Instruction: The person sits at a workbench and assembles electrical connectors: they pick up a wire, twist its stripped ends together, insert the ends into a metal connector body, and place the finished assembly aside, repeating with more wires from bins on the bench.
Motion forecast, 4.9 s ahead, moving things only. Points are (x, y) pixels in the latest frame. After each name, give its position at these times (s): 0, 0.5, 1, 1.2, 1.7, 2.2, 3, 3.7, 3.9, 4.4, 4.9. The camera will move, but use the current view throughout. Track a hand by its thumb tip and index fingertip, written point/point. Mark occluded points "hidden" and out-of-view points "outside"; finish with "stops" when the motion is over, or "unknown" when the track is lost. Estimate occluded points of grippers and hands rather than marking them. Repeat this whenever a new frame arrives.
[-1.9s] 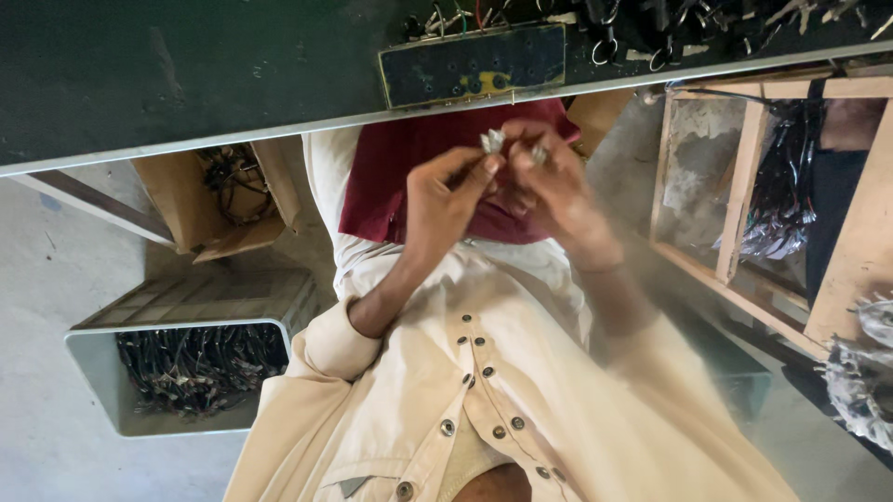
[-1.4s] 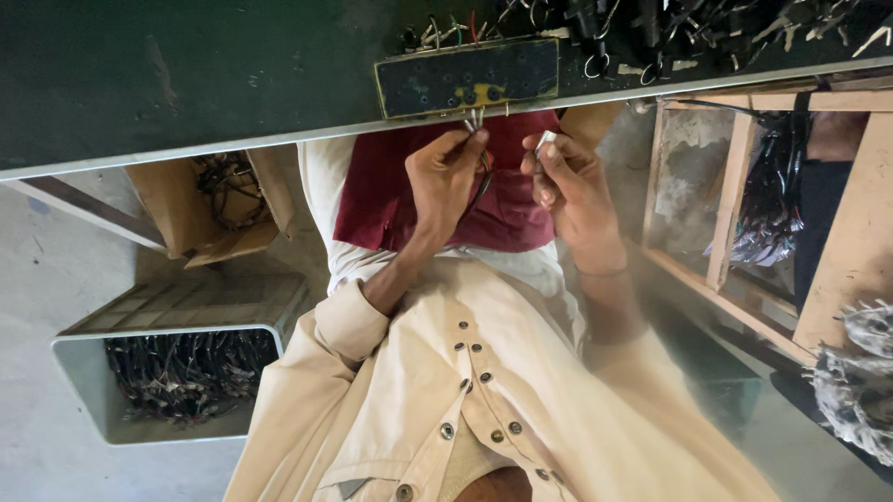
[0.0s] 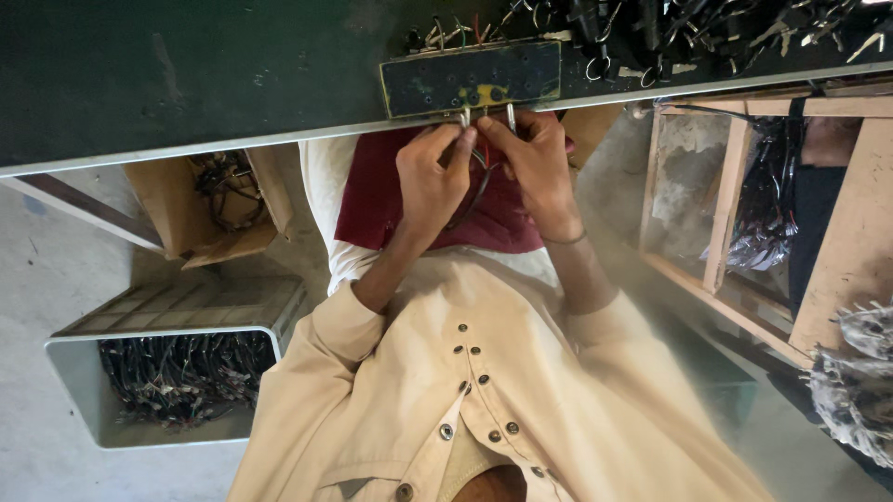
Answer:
black ignition switch with wires: (479, 181) (477, 180) (471, 183) (466, 186) (463, 192) (473, 189) (504, 216) (491, 211) (498, 209) (487, 198) (495, 239)
black-headed keys on a ring: hidden hidden hidden hidden hidden hidden (546, 208) (566, 166) (592, 159) (557, 185) (541, 197)
left hand: (466, 132)/(462, 140) (472, 125)/(469, 137) (458, 132)/(446, 151) (456, 125)/(447, 145) (457, 120)/(458, 130) (463, 207)/(473, 193) (502, 222)/(494, 201) (503, 227)/(497, 184) (507, 227)/(500, 187) (492, 224)/(495, 180) (498, 257)/(514, 229)
right hand: (486, 122)/(481, 128) (490, 121)/(486, 122) (491, 122)/(489, 125) (494, 124)/(491, 132) (419, 177)/(405, 157) (505, 193)/(493, 182) (589, 196)/(582, 175) (578, 186)/(545, 158) (597, 174)/(559, 159) (575, 182)/(548, 157) (549, 201)/(503, 154)

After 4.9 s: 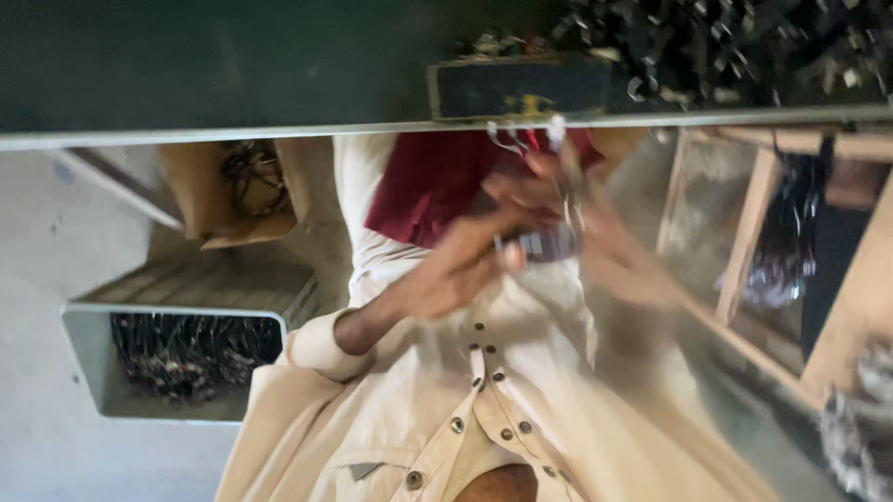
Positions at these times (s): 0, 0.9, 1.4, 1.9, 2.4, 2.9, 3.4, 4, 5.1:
black ignition switch with wires: (530, 245) outside outside outside outside hidden hidden hidden hidden
black ignition switch with wires: hidden hidden hidden (626, 133) (507, 176) (513, 210) (515, 203) (520, 200) (519, 195)
black-headed keys on a ring: (569, 209) outside outside outside hidden hidden hidden hidden hidden
left hand: (522, 264)/(539, 238) (319, 95)/(306, 42) (489, 205)/(505, 182) (509, 168)/(520, 127) (501, 170)/(521, 178) (521, 232)/(521, 245) (512, 205)/(525, 207) (511, 203)/(516, 188) (517, 205)/(519, 194)
right hand: (581, 214)/(537, 163) (758, 100)/(743, 103) unknown

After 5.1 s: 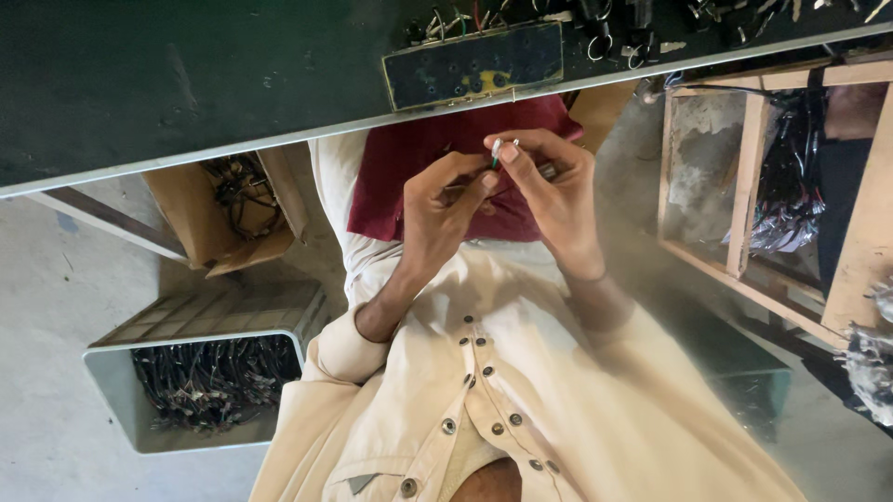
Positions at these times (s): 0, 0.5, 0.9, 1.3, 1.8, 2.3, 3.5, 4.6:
left hand: (492, 177)/(493, 167) (485, 176)/(485, 168) (481, 183)/(482, 173) (474, 182)/(477, 173) (480, 180)/(480, 173) (492, 184)/(490, 177) (478, 133)/(474, 145) (481, 120)/(472, 135)
right hand: (503, 149)/(494, 139) (489, 159)/(493, 162) (492, 155)/(491, 153) (488, 161)/(487, 157) (498, 165)/(502, 169) (518, 151)/(515, 152) (533, 153)/(524, 141) (516, 134)/(508, 144)

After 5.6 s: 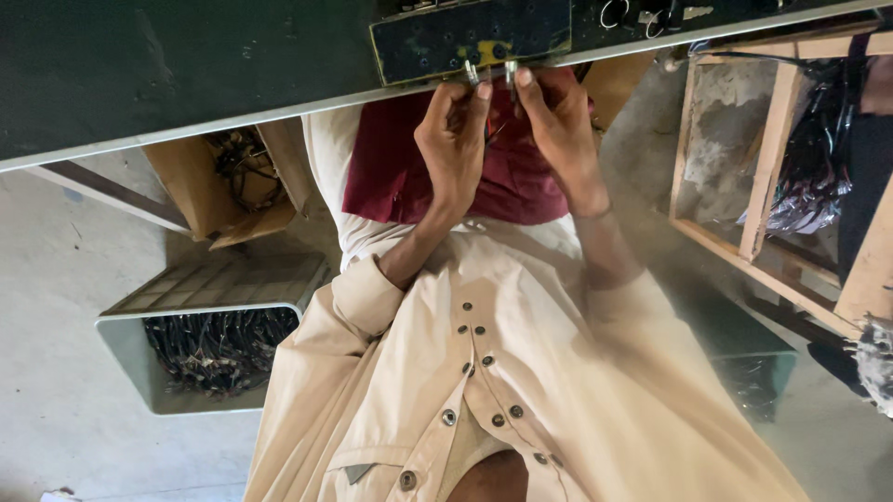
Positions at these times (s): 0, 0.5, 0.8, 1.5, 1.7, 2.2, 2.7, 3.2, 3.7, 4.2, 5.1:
black ignition switch with wires: (493, 139) (485, 168) (488, 166) (482, 164) (482, 163) (480, 162) (502, 176) (519, 170) (515, 169) (505, 175) (509, 190)
black-headed keys on a ring: hidden hidden hidden hidden hidden hidden (532, 182) (625, 139) (838, 39) (552, 167) hidden
left hand: (484, 88)/(480, 99) (478, 95)/(468, 101) (482, 94)/(470, 106) (456, 100)/(452, 111) (463, 91)/(455, 107) (462, 78)/(460, 95) (469, 179)/(475, 158) (509, 173)/(539, 121) (530, 179)/(531, 108) (517, 185)/(501, 97) (493, 198)/(508, 115)
right hand: (515, 77)/(512, 105) (499, 90)/(489, 90) (500, 87)/(491, 90) (487, 92)/(479, 98) (491, 87)/(482, 96) (428, 141)/(422, 125) (523, 177)/(512, 173) (544, 185)/(536, 158) (716, 71)/outside (584, 187)/(542, 98) (577, 207)/(534, 136)

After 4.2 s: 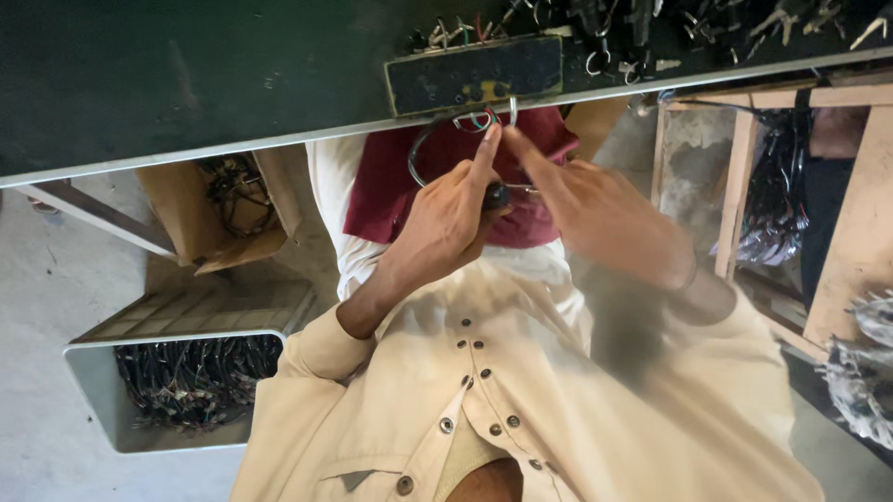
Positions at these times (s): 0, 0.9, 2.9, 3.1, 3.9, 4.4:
black ignition switch with wires: (491, 197) (494, 212) hidden outside hidden hidden
black ignition switch with wires: hidden hidden hidden (590, 123) (479, 179) (483, 190)
left hand: (501, 207)/(487, 126) (479, 220)/(494, 144) unknown
right hand: (562, 210)/(523, 129) (557, 230)/(517, 163) unknown

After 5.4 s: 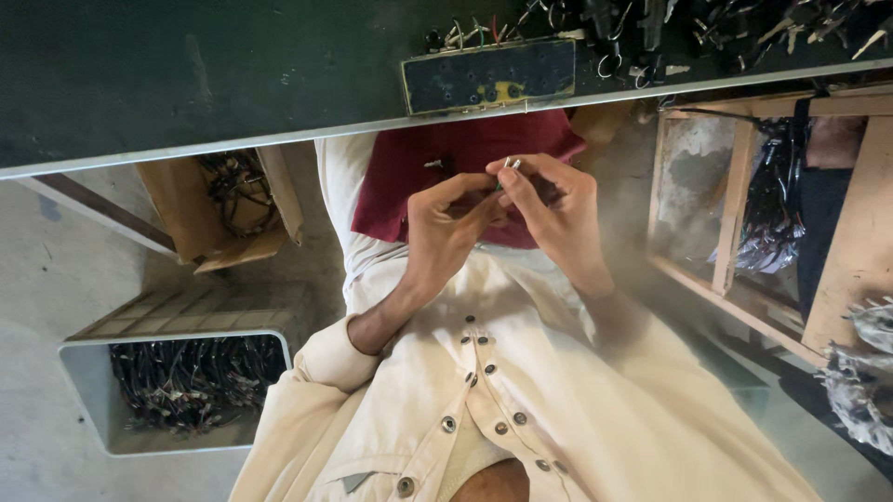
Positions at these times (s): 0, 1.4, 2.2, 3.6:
black ignition switch with wires: (481, 188) (478, 196) (467, 234) (505, 212)
left hand: (499, 197)/(502, 185) (489, 204)/(495, 200) (357, 211)/(382, 213) (521, 236)/(518, 192)
right hand: (507, 172)/(497, 168) (502, 205)/(483, 171) (464, 249)/(441, 206) (645, 176)/(621, 147)

